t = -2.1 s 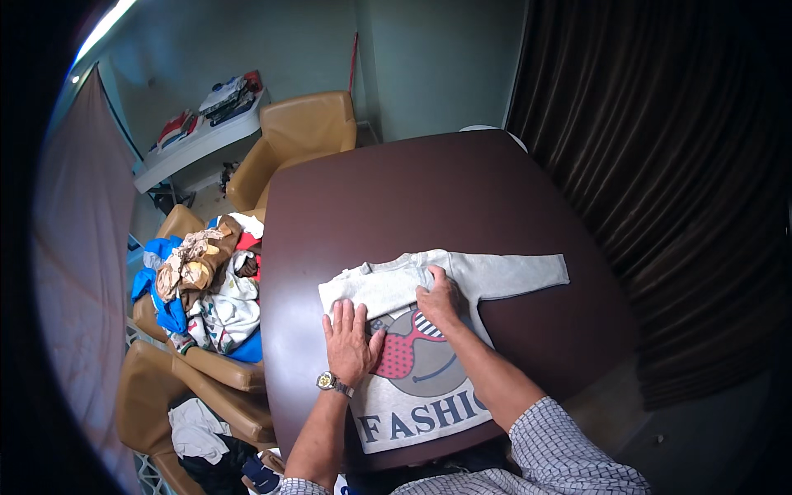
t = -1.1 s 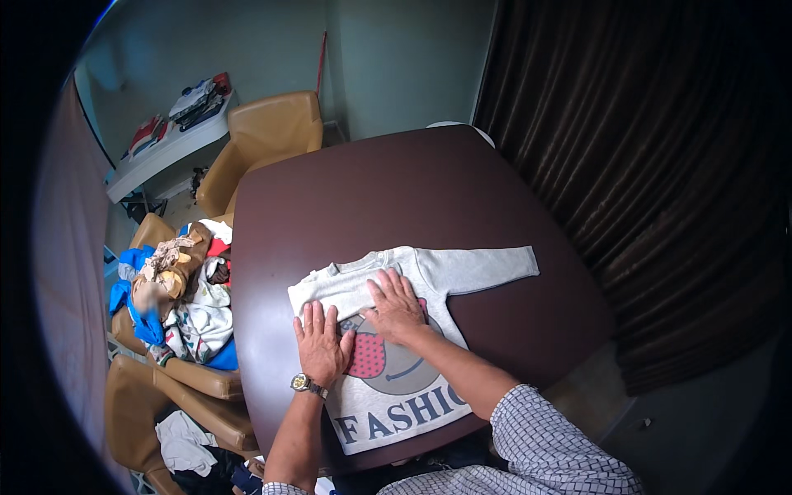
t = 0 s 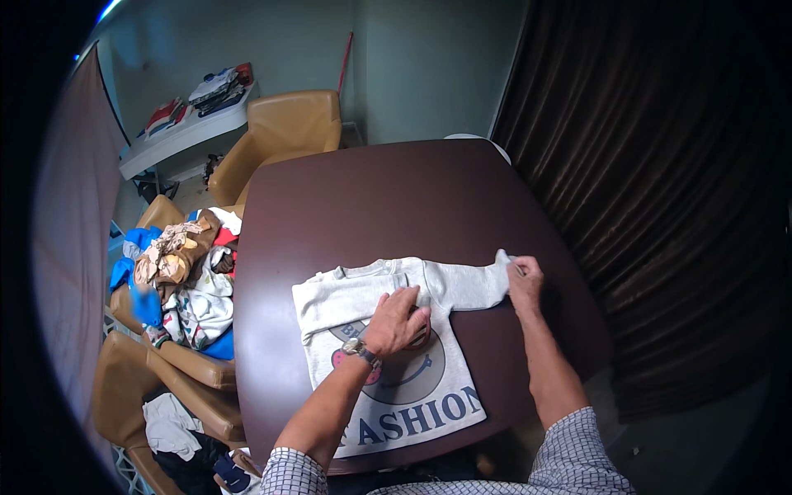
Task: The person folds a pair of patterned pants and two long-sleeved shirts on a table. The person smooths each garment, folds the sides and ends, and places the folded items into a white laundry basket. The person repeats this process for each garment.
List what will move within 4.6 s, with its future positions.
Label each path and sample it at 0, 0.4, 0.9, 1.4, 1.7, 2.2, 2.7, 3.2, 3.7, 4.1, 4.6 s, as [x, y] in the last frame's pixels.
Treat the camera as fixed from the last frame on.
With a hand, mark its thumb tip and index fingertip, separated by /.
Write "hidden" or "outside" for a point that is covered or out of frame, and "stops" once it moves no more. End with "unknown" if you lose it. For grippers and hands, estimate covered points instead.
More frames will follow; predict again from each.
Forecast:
left hand: [425, 311]/[414, 288] [338, 273]/[362, 278] [335, 285]/[339, 282] [332, 301]/[336, 295] [325, 305]/[322, 299] [367, 330]/[357, 301] [375, 372]/[369, 336] [398, 405]/[398, 373] [410, 414]/[403, 381] [416, 422]/[412, 385] [398, 408]/[390, 372]
right hand: [506, 268]/[510, 264] [363, 310]/[363, 289] [391, 307]/[399, 279] [382, 305]/[393, 275] [379, 310]/[387, 280] [382, 311]/[390, 279] [379, 316]/[383, 284] [405, 346]/[409, 316] stops

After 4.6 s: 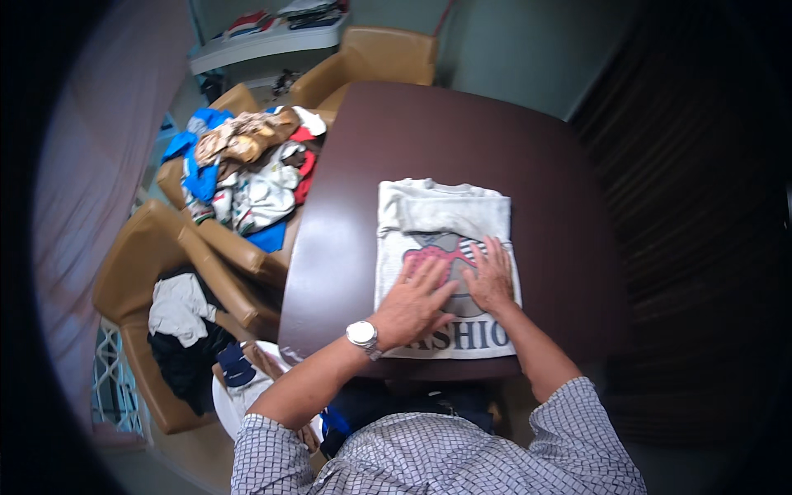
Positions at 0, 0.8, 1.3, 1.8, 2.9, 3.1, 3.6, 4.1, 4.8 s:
light grey FASHION print sweatshirt: [445, 260] [449, 266] [450, 267] [453, 261] [443, 238] [442, 237] [444, 235] [446, 226] [454, 227]
left hand: [453, 320]/[458, 281] [385, 368]/[390, 340] [365, 350]/[383, 339] [374, 317]/[381, 306] [386, 203]/[383, 200] [383, 198]/[380, 196] [381, 191]/[381, 188] [417, 206]/[415, 184] [451, 243]/[442, 209]
right hand: [465, 270]/[477, 244] [493, 367]/[511, 346] [520, 356]/[518, 343] [525, 319]/[527, 307] [503, 211]/[510, 208] [504, 209]/[507, 203] [514, 206]/[510, 201] [483, 211]/[487, 189] [478, 238]/[483, 212]

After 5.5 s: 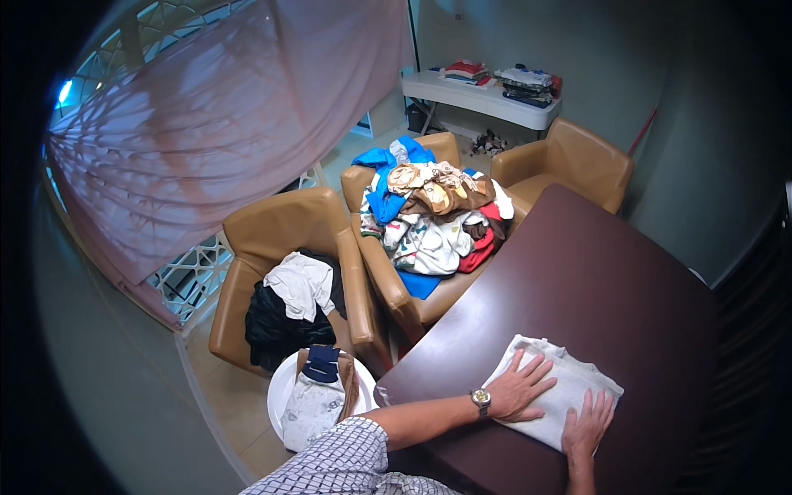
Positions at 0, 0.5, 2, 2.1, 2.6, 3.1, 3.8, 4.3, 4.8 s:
light grey FASHION print sweatshirt: [557, 391] [530, 419] [525, 417] [525, 417] [525, 417] [525, 417] [525, 417] [528, 415] [520, 426]
left hand: [541, 413]/[553, 376] [511, 436]/[525, 402] [507, 440]/[524, 408] [506, 440]/[523, 407] [495, 435]/[512, 403] [511, 437]/[526, 402] [500, 414]/[504, 380] [488, 396]/[487, 366] [483, 375]/[474, 377]
right hand: [571, 416]/[591, 394] [539, 443]/[562, 422] [522, 438]/[540, 414] [529, 441]/[548, 417] [548, 446]/[568, 426] [532, 405]/[546, 383] [559, 405]/[573, 387] [586, 421]/[613, 400] [580, 433]/[594, 427]

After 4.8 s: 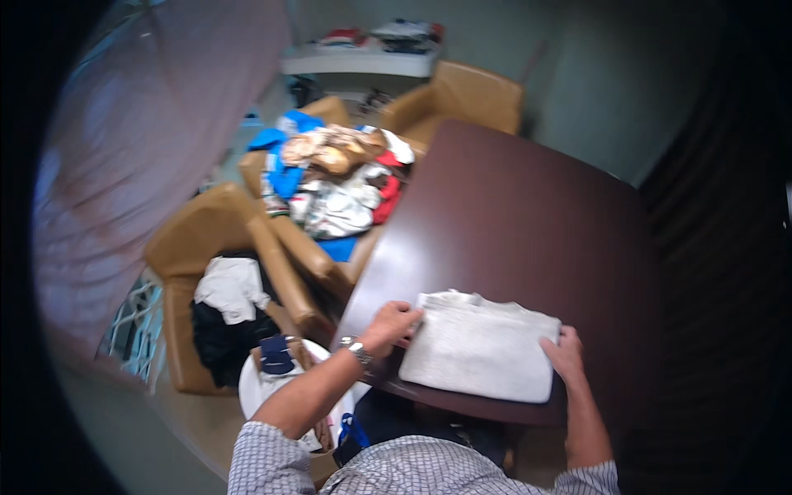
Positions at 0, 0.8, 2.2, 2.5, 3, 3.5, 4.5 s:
light grey FASHION print sweatshirt: [480, 349] [489, 359] [286, 406] [295, 405] [293, 406] [292, 401] [286, 386]
left hand: [424, 311]/[417, 317] [452, 344]/[453, 335] [288, 447]/[289, 435] [300, 445]/[303, 437] [301, 450]/[308, 447] [317, 434]/[300, 414] [246, 312]/[246, 318]
right hand: [542, 340]/[554, 331] [547, 355]/[553, 346] [271, 357]/[267, 351] [284, 358]/[278, 348] [285, 355]/[273, 343] [299, 382]/[279, 372] [354, 328]/[354, 317]

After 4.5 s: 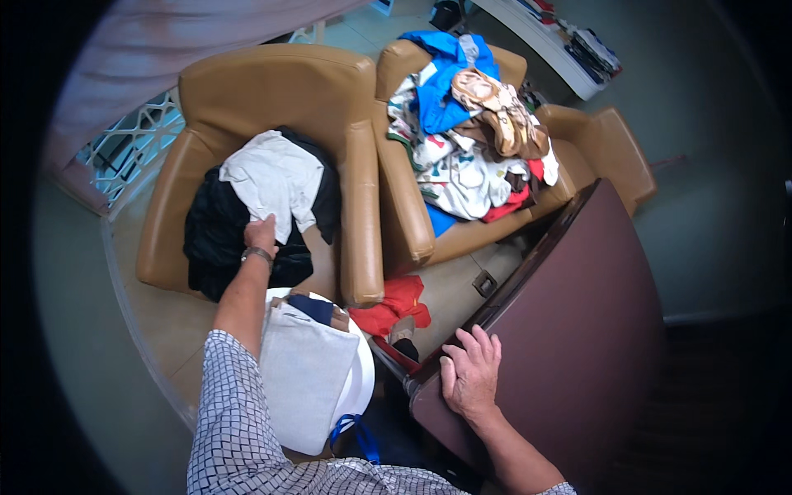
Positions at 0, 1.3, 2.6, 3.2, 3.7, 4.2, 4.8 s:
plain white long-sleeved shirt: [275, 179] [595, 455] [579, 425] [571, 404] [567, 402] [558, 402] [572, 467]
left hand: [274, 217]/[269, 221] outside/[540, 492] [482, 383]/[479, 382] [534, 428]/[544, 425] [534, 408]/[552, 403] [512, 430]/[526, 429] [545, 494]/[551, 491]
right hand: [443, 361]/[448, 348] [490, 435]/[494, 427] [603, 423]/[614, 420] [545, 460]/[550, 454] [544, 446]/[549, 441] [546, 450]/[548, 450] [579, 483]/[579, 485]

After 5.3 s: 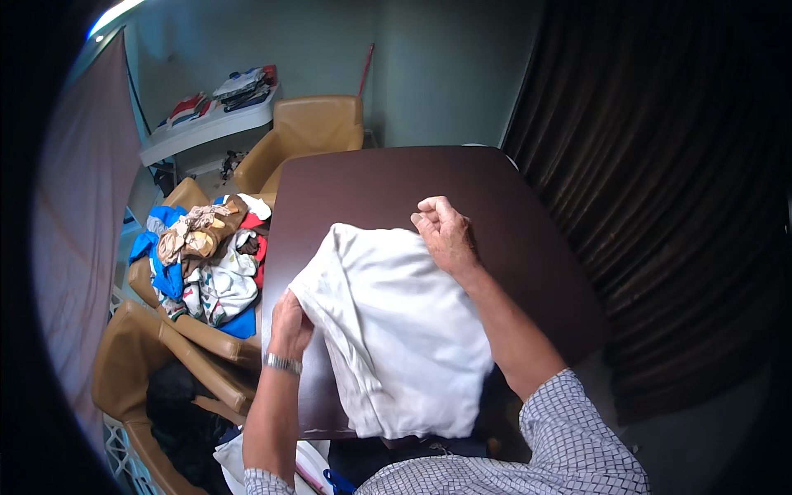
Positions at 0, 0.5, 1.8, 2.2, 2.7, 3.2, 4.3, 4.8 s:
plain white long-sleeved shirt: [398, 328] [386, 335] [392, 339] [391, 337] [395, 338] [397, 336] [402, 339] [414, 318]
left hand: [303, 289]/[313, 283] [363, 359]/[361, 340] [353, 329]/[349, 324] [304, 265]/[293, 245] [340, 392]/[342, 377] [364, 377]/[368, 360] [387, 315]/[387, 292] [376, 282]/[365, 257]
right hand: [419, 223]/[426, 218] [461, 306]/[472, 294] [391, 320]/[386, 314] [388, 321]/[385, 315] [438, 323]/[438, 314] [520, 316]/[526, 312] [444, 298]/[456, 285] [438, 263]/[451, 244]

